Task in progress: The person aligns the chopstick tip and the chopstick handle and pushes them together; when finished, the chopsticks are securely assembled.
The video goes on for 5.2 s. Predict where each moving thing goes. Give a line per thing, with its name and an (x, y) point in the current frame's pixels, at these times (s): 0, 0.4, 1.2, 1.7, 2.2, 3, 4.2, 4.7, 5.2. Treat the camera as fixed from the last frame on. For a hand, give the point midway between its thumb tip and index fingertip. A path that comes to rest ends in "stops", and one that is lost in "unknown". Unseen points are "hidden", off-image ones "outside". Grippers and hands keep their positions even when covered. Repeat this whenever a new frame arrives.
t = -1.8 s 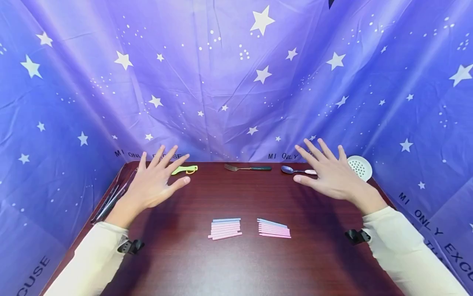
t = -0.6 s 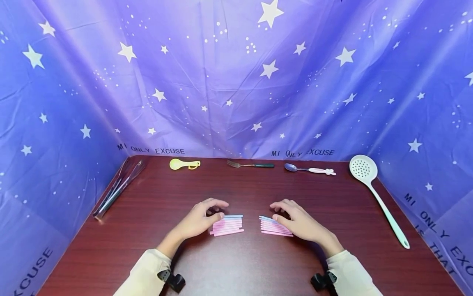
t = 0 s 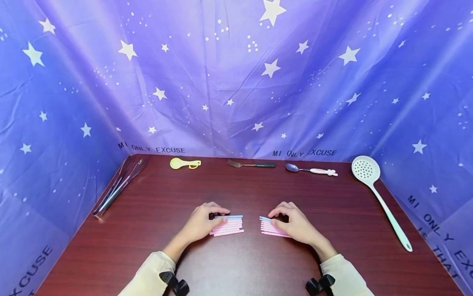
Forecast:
blue chopstick handle: (229, 216) (228, 218) (228, 218) (227, 218) (227, 217) (230, 195) (233, 200) stops
blue chopstick tip: (271, 219) (273, 219) (273, 218) (273, 218) (275, 217) (270, 197) (264, 200) stops
left hand: (231, 216) (231, 219) (231, 221) (230, 221) (231, 219) (236, 197) (239, 201) stops
right hand: (274, 221) (273, 222) (275, 221) (274, 220) (275, 217) (267, 198) (262, 201) stops

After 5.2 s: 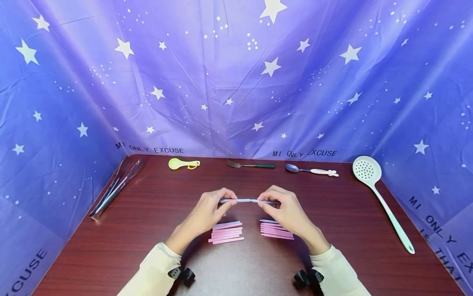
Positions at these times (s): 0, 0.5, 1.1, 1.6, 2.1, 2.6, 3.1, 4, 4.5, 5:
blue chopstick handle: (234, 201) (235, 202) (235, 200) (235, 200) (237, 201) (236, 201) (232, 200) (199, 185) (182, 181) (182, 182)
blue chopstick tip: (265, 201) (264, 203) (265, 201) (265, 200) (265, 200) (264, 201) (263, 201) (229, 182) (209, 175) (207, 176)
left hand: (239, 203) (240, 203) (239, 202) (239, 203) (240, 204) (240, 203) (239, 203) (192, 189) (179, 183) (179, 184)
right hand: (261, 205) (260, 206) (261, 204) (261, 203) (261, 203) (259, 204) (260, 203) (276, 203) (280, 215) (278, 221)

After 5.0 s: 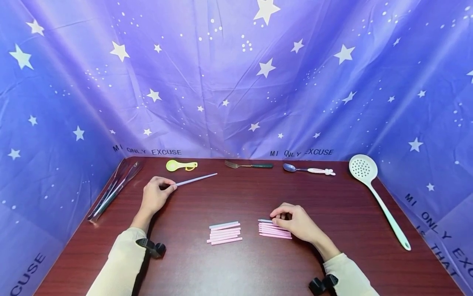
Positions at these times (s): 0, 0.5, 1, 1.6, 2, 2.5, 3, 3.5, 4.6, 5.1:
blue chopstick handle: (224, 224) (224, 224) (224, 224) (224, 223) (223, 224) (222, 222) (223, 212) (230, 201) (232, 204) (232, 205)
blue chopstick tip: (272, 221) (271, 221) (272, 221) (272, 222) (272, 221) (272, 220) (274, 215) (266, 201) (264, 204) (262, 204)
left hand: (176, 186) (175, 184) (208, 199) (228, 227) (227, 227) (227, 224) (227, 215) (234, 203) (238, 207) (237, 206)
right hand: (275, 220) (274, 223) (274, 223) (274, 224) (274, 224) (275, 223) (275, 217) (267, 204) (263, 207) (261, 208)

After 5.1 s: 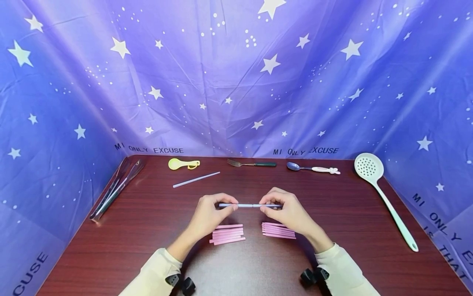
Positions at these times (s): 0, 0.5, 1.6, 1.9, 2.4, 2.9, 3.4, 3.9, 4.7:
blue chopstick handle: (236, 206) (235, 209) (232, 209) (236, 208) (235, 205) (217, 200) (189, 190) (186, 190) (185, 190)
blue chopstick tip: (267, 206) (266, 205) (263, 207) (267, 205) (269, 204) (251, 200) (219, 185) (213, 183) (210, 181)
left hand: (241, 206) (243, 210) (243, 211) (243, 210) (232, 208) (209, 200) (184, 192) (181, 191) (180, 192)
right hand: (264, 208) (263, 207) (261, 210) (263, 208) (266, 206) (270, 203) (277, 208) (278, 219) (275, 227)

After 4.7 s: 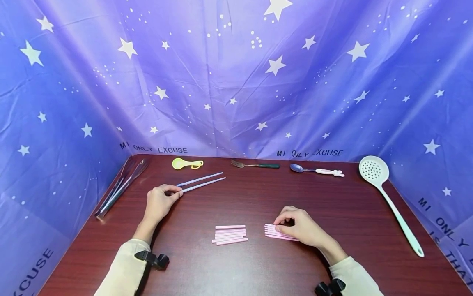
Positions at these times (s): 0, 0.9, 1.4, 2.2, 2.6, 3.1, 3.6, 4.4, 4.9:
pink chopstick handle: (230, 227) (230, 227) (230, 227) (231, 226) (230, 228) (229, 228) (227, 224) (233, 197) (236, 198)
pink chopstick tip: (279, 225) (279, 226) (280, 226) (281, 226) (281, 226) (281, 226) (282, 224) (282, 202) (278, 202)
left hand: (183, 192) (181, 193) (188, 191) (233, 227) (233, 230) (232, 230) (231, 226) (236, 200) (240, 200)
right hand: (278, 229) (279, 229) (279, 229) (280, 229) (280, 229) (279, 229) (281, 225) (280, 203) (275, 202)

